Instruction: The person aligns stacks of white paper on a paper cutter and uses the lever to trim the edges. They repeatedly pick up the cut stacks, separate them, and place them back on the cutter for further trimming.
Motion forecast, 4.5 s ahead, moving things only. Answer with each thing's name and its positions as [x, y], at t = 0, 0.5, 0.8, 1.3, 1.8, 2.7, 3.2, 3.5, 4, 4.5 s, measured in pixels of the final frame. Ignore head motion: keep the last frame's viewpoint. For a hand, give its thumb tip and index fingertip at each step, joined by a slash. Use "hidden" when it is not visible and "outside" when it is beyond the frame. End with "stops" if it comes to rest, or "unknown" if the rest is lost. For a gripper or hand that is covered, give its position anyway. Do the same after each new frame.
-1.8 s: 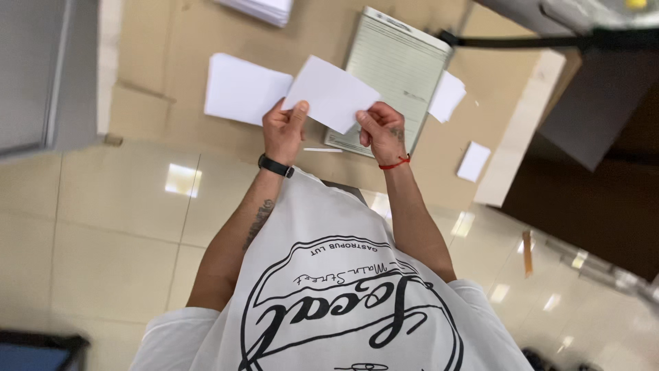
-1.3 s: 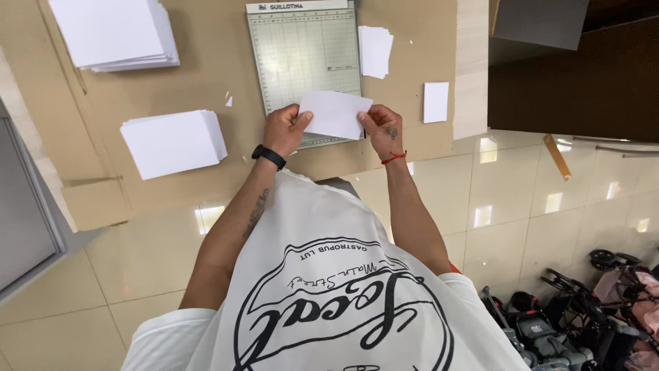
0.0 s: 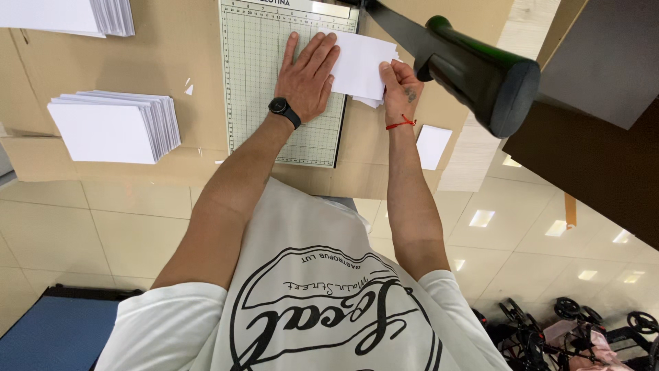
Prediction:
paper cutter lever with black handle: [453, 62] [453, 62] [453, 62] [451, 74] [357, 131] [422, 89] [413, 59] stops
small batch of white paper sheets: [355, 65] [356, 64] [358, 65] [360, 65] [356, 62] [359, 68] [348, 64] [369, 68] [371, 146] [352, 188]
left hand: [333, 77]/[339, 46] [334, 77]/[338, 46] [337, 77]/[342, 49] [345, 76]/[356, 55] [352, 78]/[357, 53] [348, 78]/[354, 52] [348, 86]/[353, 63] [368, 75]/[382, 45] [363, 153]/[379, 127] [342, 181]/[352, 162]
right hand: [384, 63]/[384, 62] [384, 62]/[386, 60] [392, 70]/[389, 71] [585, 128]/[553, 23] [344, 204]/[349, 215] [441, 132]/[386, 130] [349, 85]/[353, 82] [371, 84]/[374, 83] [353, 196]/[351, 198] [360, 197]/[363, 194]

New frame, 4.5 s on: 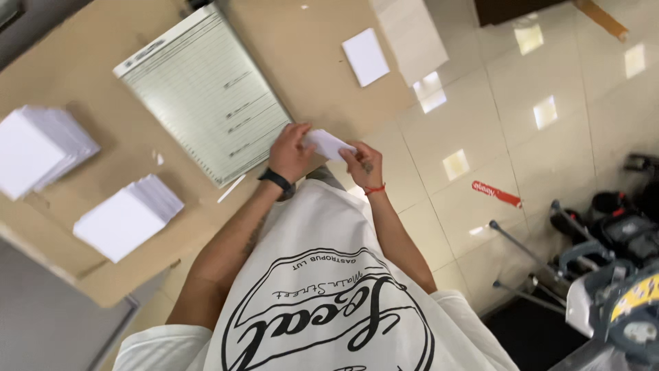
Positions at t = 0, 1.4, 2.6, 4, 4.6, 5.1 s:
small batch of white paper sheets: [328, 144] [229, 127] [309, 103] [346, 63] stops
left hand: [315, 145]/[309, 122] [214, 127]/[228, 120] [273, 119]/[270, 110] [204, 205]/[198, 198] [148, 240]/[119, 241] [142, 236]/[121, 243]
right hand: [342, 147]/[344, 142] [240, 120]/[238, 115] [324, 110]/[326, 115] [144, 220]/[134, 210] [164, 216]/[143, 204] [158, 219]/[138, 205]

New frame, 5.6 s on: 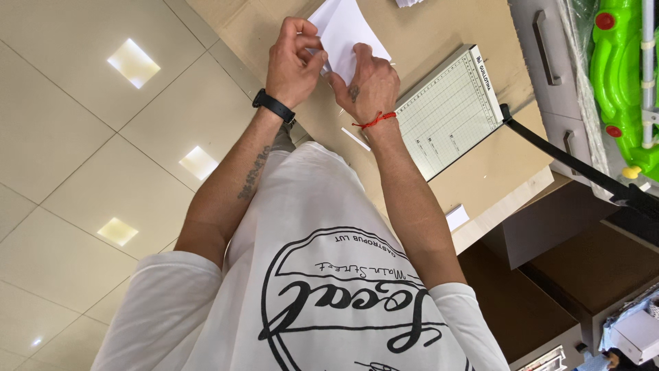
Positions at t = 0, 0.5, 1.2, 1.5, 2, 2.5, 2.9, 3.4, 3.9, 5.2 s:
small batch of white paper sheets: [347, 33] [341, 32] [342, 31] [341, 33] [341, 35] [342, 36] [341, 38] [341, 35] [345, 34] [418, 170]
left hand: [322, 55]/[314, 35] [294, 52]/[294, 24] [308, 60]/[297, 35] [308, 60]/[297, 35] [305, 56]/[296, 34] [304, 57]/[296, 34] [306, 59]/[297, 35] [304, 57]/[302, 39] [295, 51]/[311, 37] [408, 148]/[419, 152]
right hand: [328, 73]/[356, 55] [338, 59]/[360, 38] [330, 49]/[354, 44] [327, 52]/[355, 43] [327, 54]/[356, 47] [329, 55]/[356, 52] [330, 57]/[357, 54] [329, 54]/[355, 51] [330, 66]/[353, 52] [426, 184]/[431, 177]

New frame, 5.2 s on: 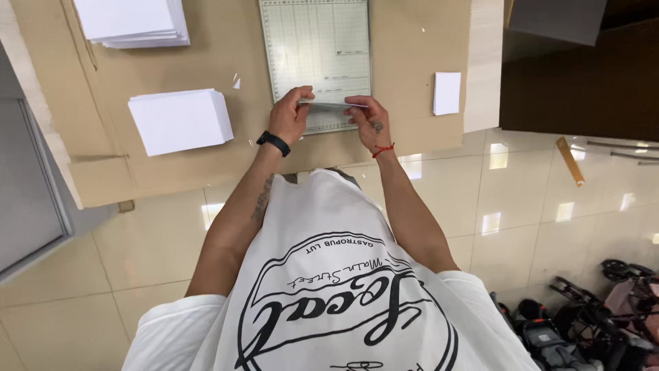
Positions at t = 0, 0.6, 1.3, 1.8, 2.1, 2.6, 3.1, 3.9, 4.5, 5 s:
paper cutter lever with black handle: outside outside outside outside outside outside outside [358, 80] [360, 82] [418, 13]
small batch of white paper sheets: [332, 104] [331, 98] [356, 30] [356, 32] [357, 32] [363, 30] [364, 29] [352, 31] stops
left hand: [305, 102]/[313, 95] [307, 103]/[308, 99] [339, 46]/[344, 27] [345, 47]/[345, 30] [344, 46]/[345, 30] [352, 49]/[353, 31] [358, 45]/[361, 21] [358, 50]/[358, 27] [353, 45]/[353, 23] [349, 49]/[349, 27]
right hand: [352, 105]/[347, 96] [353, 95]/[354, 95] [375, 31]/[371, 34] [375, 33]/[373, 37] [374, 33]/[373, 36] [385, 52]/[384, 62] outside [360, 157]/[359, 162] [350, 159]/[355, 159] [425, 62]/[399, 99]

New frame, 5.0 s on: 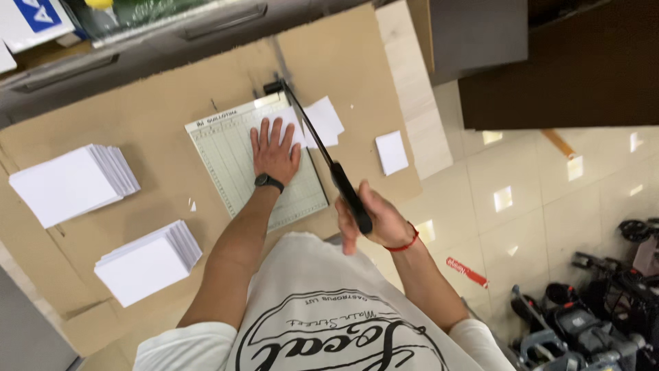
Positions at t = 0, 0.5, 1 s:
paper cutter lever with black handle: [332, 167] [331, 53] [331, 53]
small batch of white paper sheets: [295, 127] [297, 120] [319, 124]
left hand: [299, 143]/[293, 125] [303, 135]/[298, 115] [317, 131]/[319, 109]
right hand: [357, 187]/[344, 220] [318, 141]/[312, 142] [329, 133]/[330, 134]

